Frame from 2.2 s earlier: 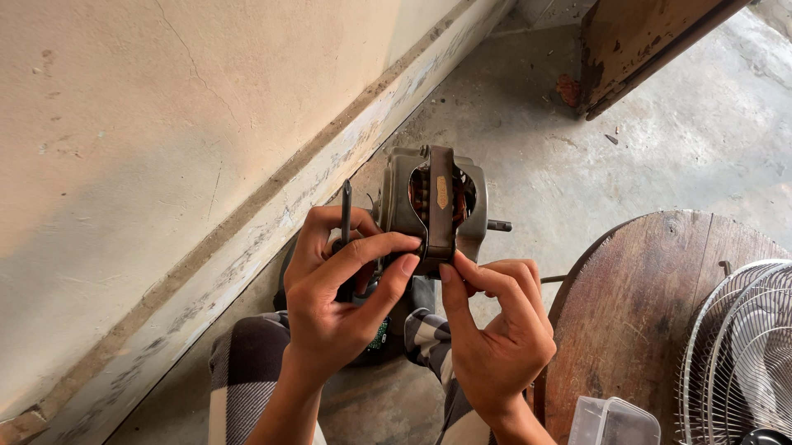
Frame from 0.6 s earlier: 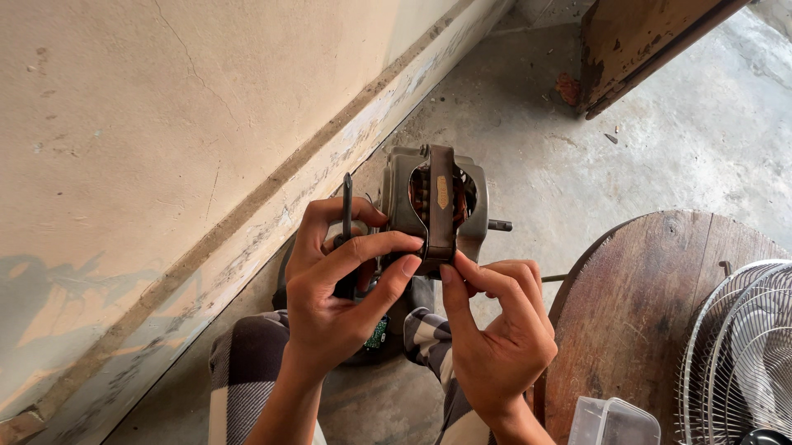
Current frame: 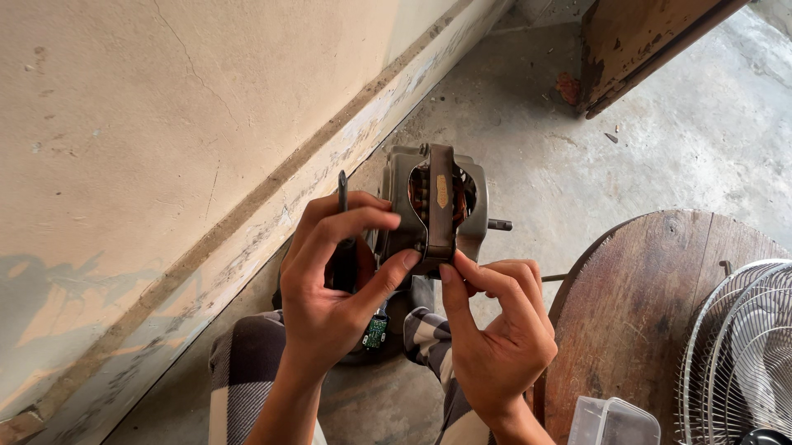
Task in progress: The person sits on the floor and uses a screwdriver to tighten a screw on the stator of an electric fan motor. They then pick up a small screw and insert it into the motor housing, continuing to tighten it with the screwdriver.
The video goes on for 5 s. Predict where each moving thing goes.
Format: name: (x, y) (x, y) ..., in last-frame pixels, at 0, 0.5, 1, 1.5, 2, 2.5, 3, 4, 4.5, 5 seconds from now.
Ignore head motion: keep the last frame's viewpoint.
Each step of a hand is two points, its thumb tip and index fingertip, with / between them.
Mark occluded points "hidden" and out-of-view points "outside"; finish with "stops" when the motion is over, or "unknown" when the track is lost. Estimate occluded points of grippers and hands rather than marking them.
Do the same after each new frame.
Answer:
black-handled screwdriver: (343, 241) (342, 235) (342, 234) (345, 233) (346, 221) (343, 219) (344, 238) (345, 253) (340, 259) (345, 243)
left hand: (411, 254)/(391, 219) (415, 253)/(408, 238) (411, 255)/(405, 238) (409, 258)/(406, 245) (415, 254)/(401, 234) (411, 253)/(391, 232) (407, 262)/(408, 246) (408, 291)/(410, 241) (415, 280)/(408, 251) (415, 254)/(407, 238)
right hand: (446, 271)/(460, 256) (448, 270)/(462, 255) (444, 270)/(459, 254) (459, 262)/(469, 245) stops

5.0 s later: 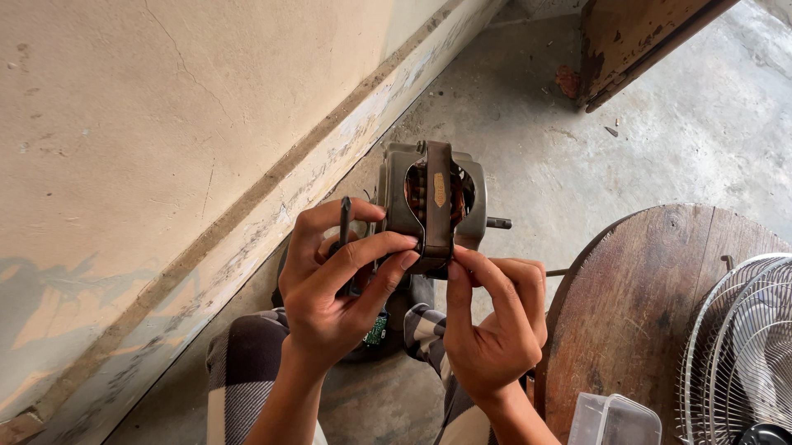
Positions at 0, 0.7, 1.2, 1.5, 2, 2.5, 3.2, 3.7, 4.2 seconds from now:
black-handled screwdriver: (343, 242) (344, 221) (345, 245) (346, 245) (344, 243) stops
left hand: (414, 252)/(405, 236) (416, 251)/(398, 227) (402, 254)/(391, 229) stops

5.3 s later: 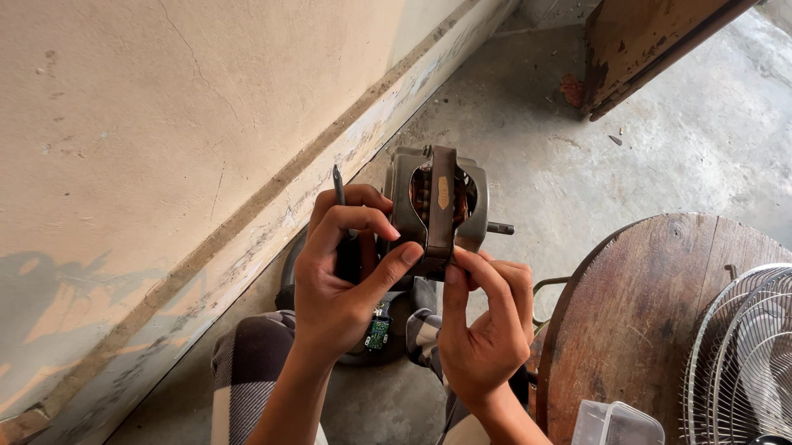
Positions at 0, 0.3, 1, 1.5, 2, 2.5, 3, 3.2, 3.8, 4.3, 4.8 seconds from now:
black-handled screwdriver: (346, 239) (347, 235) (343, 237) (338, 238) (333, 240) (335, 237) (336, 224) stops
left hand: (416, 249)/(390, 232) (412, 249)/(388, 233) (406, 249)/(386, 232) (395, 245)/(382, 232) stops
right hand: (452, 266)/(460, 248) (449, 267)/(458, 247) (445, 268)/(454, 251) (440, 270)/(450, 253) (433, 276)/(444, 259) (434, 276)/(445, 260) (434, 275)/(445, 258) (435, 276)/(447, 256) (435, 274)/(447, 256) (434, 273)/(445, 254) (433, 274)/(451, 258)

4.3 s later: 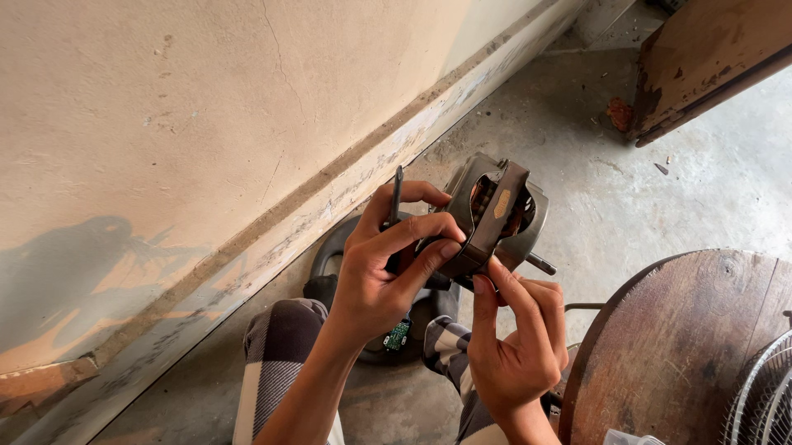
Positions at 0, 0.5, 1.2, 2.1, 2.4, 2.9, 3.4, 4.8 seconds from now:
black-handled screwdriver: (392, 222) (394, 222) (398, 237) (396, 255) (394, 254) (393, 251) (388, 258) (390, 269)
left hand: (455, 247)/(459, 236) (454, 247)/(455, 236) (462, 249)/(466, 236) (469, 263)/(466, 246) (465, 257)/(468, 250) (470, 269)/(463, 237) (460, 263)/(460, 252) (459, 262)/(462, 254)
right hand: (480, 276)/(497, 259) (481, 277)/(503, 264) (490, 277)/(508, 260) (493, 277)/(516, 258) stops

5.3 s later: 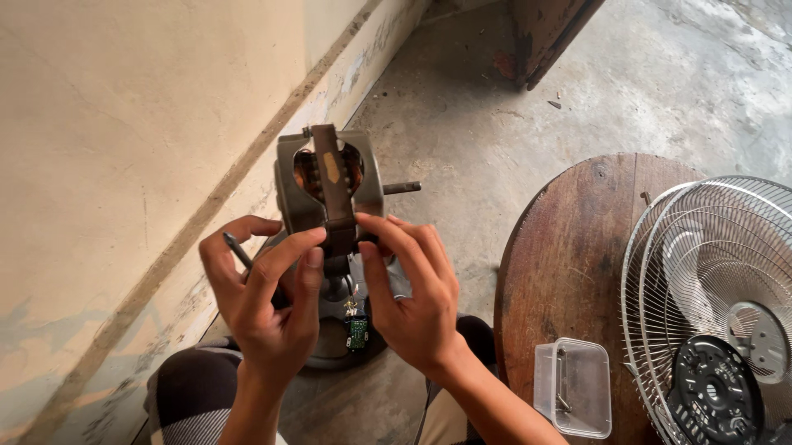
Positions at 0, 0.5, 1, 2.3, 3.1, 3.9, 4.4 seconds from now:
black-handled screwdriver: (251, 267) (270, 280) (288, 274) (435, 227) (430, 233) (423, 238) (422, 236)
left hand: (317, 247)/(314, 233) (273, 286)/(240, 259) (306, 286)/(288, 253) (330, 227)/(319, 211) (319, 224)/(311, 216) (315, 228)/(310, 216) (318, 231)/(312, 219)
right hand: (367, 246)/(368, 215) (385, 244)/(385, 218) (373, 268)/(370, 246) (432, 244)/(440, 218) (435, 247)/(436, 215) (430, 253)/(432, 222) (427, 253)/(429, 219)

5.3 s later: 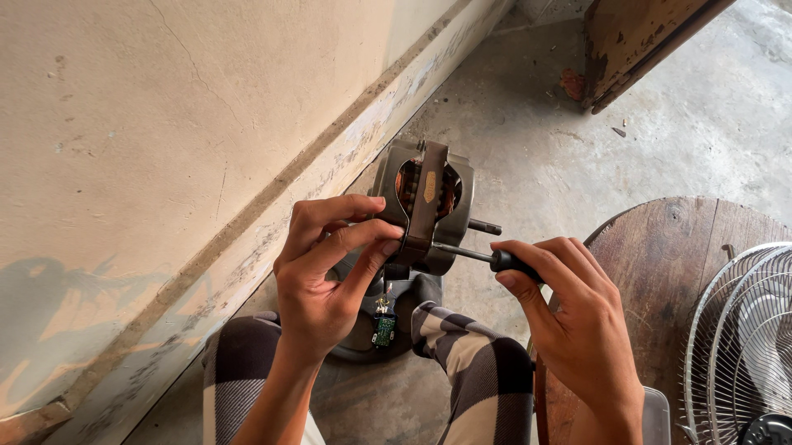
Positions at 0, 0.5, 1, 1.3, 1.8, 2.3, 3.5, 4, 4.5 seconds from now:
black-handled screwdriver: (497, 261) (499, 256) (499, 247) (496, 240) stops
right hand: (498, 274)/(501, 245) (495, 277)/(517, 244) (498, 263)/(515, 235) (495, 257)/(507, 230) (492, 250)/(501, 227) (492, 245)/(502, 221) (504, 245)/(513, 223) (505, 244)/(508, 221) (496, 257)/(520, 222)

